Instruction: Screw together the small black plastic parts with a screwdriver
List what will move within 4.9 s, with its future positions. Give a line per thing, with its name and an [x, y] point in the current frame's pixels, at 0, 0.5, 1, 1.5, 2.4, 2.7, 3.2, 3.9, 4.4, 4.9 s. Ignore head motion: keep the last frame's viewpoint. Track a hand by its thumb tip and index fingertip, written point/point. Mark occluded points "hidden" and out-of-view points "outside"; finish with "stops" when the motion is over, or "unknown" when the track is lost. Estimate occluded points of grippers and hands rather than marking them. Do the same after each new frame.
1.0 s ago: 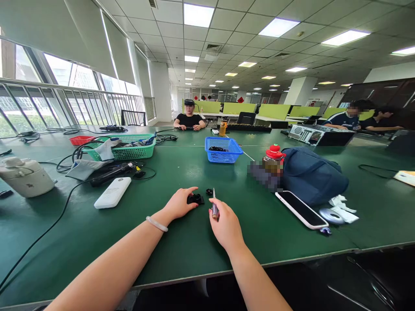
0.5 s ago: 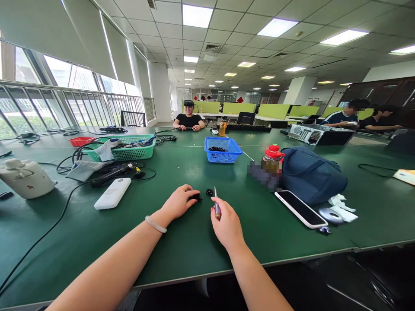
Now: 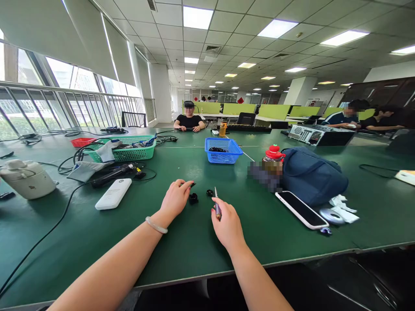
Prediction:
small screwdriver: [217, 206] [208, 210] [206, 208] [201, 183] [202, 185] [197, 191] stops
black plastic housing: [193, 199] [193, 199] [193, 200] [174, 196] hidden hidden hidden hidden hidden hidden
left hand: [188, 188]/[192, 182] [189, 191]/[185, 191] [198, 204]/[200, 189] [170, 200]/[176, 195] [155, 190]/[153, 182] [158, 188]/[153, 180] [158, 188]/[151, 176] [158, 188]/[149, 178] [157, 187]/[151, 183] [155, 183]/[155, 181]
right hand: [215, 209]/[211, 199] [208, 214]/[202, 205] [206, 212]/[199, 202] [200, 186]/[195, 180] [202, 188]/[196, 185] [199, 197]/[191, 193] [200, 198]/[193, 193] [199, 198]/[193, 192] [199, 200]/[192, 191] [198, 201]/[192, 193]

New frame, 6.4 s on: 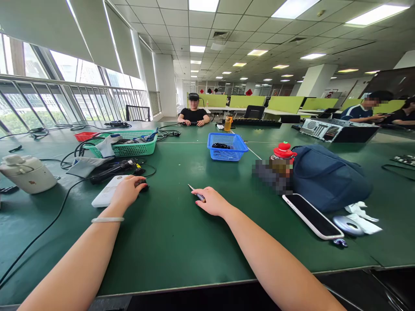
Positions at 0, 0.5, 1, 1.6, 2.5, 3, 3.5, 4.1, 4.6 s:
left hand: [145, 184]/[144, 180] [138, 183]/[141, 177] [136, 186]/[145, 179] [136, 184]/[142, 179] [136, 184]/[143, 179] [132, 189]/[142, 181] [139, 193]/[134, 180] [138, 184]/[133, 173] [142, 186]/[135, 176]

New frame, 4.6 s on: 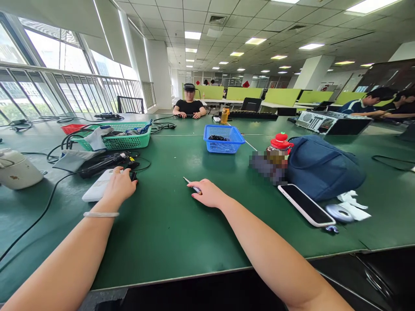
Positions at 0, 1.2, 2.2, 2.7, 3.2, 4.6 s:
black plastic housing: [133, 176] [138, 176] [138, 177] [139, 177] [150, 180] [153, 178]
left hand: [136, 179]/[128, 169] [142, 178]/[136, 166] [143, 178]/[138, 169] [141, 181]/[143, 176] [148, 183]/[152, 180] [148, 180]/[154, 178]

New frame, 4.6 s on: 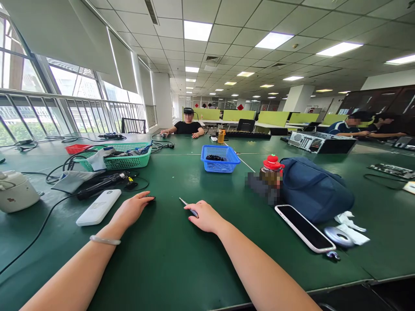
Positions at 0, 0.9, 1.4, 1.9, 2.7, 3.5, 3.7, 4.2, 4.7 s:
left hand: [146, 202]/[153, 199] [146, 203]/[153, 201] [146, 205]/[156, 202] [149, 205]/[159, 197] [156, 200]/[153, 193] [156, 200]/[153, 189] [156, 201]/[153, 191] stops

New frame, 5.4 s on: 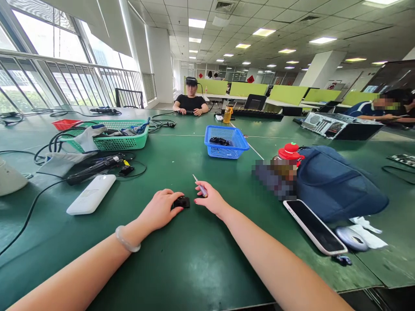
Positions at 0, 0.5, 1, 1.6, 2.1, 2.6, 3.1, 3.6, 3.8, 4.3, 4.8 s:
small screwdriver: [200, 187] [211, 195] [203, 210] [202, 209] [203, 210] [201, 212] [196, 211] [202, 212] [201, 210] [202, 210] [201, 214]
black plastic housing: [182, 202] [189, 195] stops
left hand: [181, 205]/[184, 196] [190, 198]/[190, 191] [189, 199]/[191, 191] [189, 198]/[192, 192] [189, 198]/[191, 192] [189, 199]/[191, 193] [189, 196]/[191, 193] [189, 197]/[190, 191] stops
right hand: [196, 200]/[195, 184] [204, 193]/[206, 199] [196, 209]/[198, 214] [196, 207]/[196, 212] [196, 208]/[197, 212] [194, 210]/[195, 211] [191, 212]/[197, 217] [192, 211]/[198, 215] [194, 210]/[198, 213] [199, 207]/[193, 208] [197, 210]/[192, 211]

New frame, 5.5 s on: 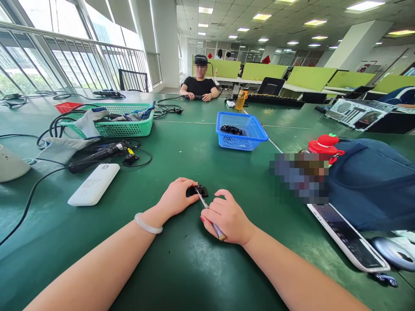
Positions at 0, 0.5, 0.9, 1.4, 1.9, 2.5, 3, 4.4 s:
small screwdriver: [210, 216] [207, 215] [204, 211] [208, 212] [213, 210] [223, 196] [223, 188] [223, 191]
small black plastic insert: hidden hidden hidden hidden [204, 182] [204, 174] [204, 174] hidden
left hand: [198, 194]/[198, 186] [197, 194]/[198, 186] [199, 193]/[197, 188] [199, 195]/[197, 189] [199, 196]/[197, 188] [201, 196]/[202, 178] [190, 185]/[187, 179] [138, 174]/[138, 168]
right hand: [206, 213]/[207, 219] [200, 214]/[205, 219] [199, 211]/[203, 215] [201, 215]/[205, 216] [206, 207]/[208, 211] [215, 195]/[212, 200] [217, 190]/[216, 187] [219, 191]/[213, 191]

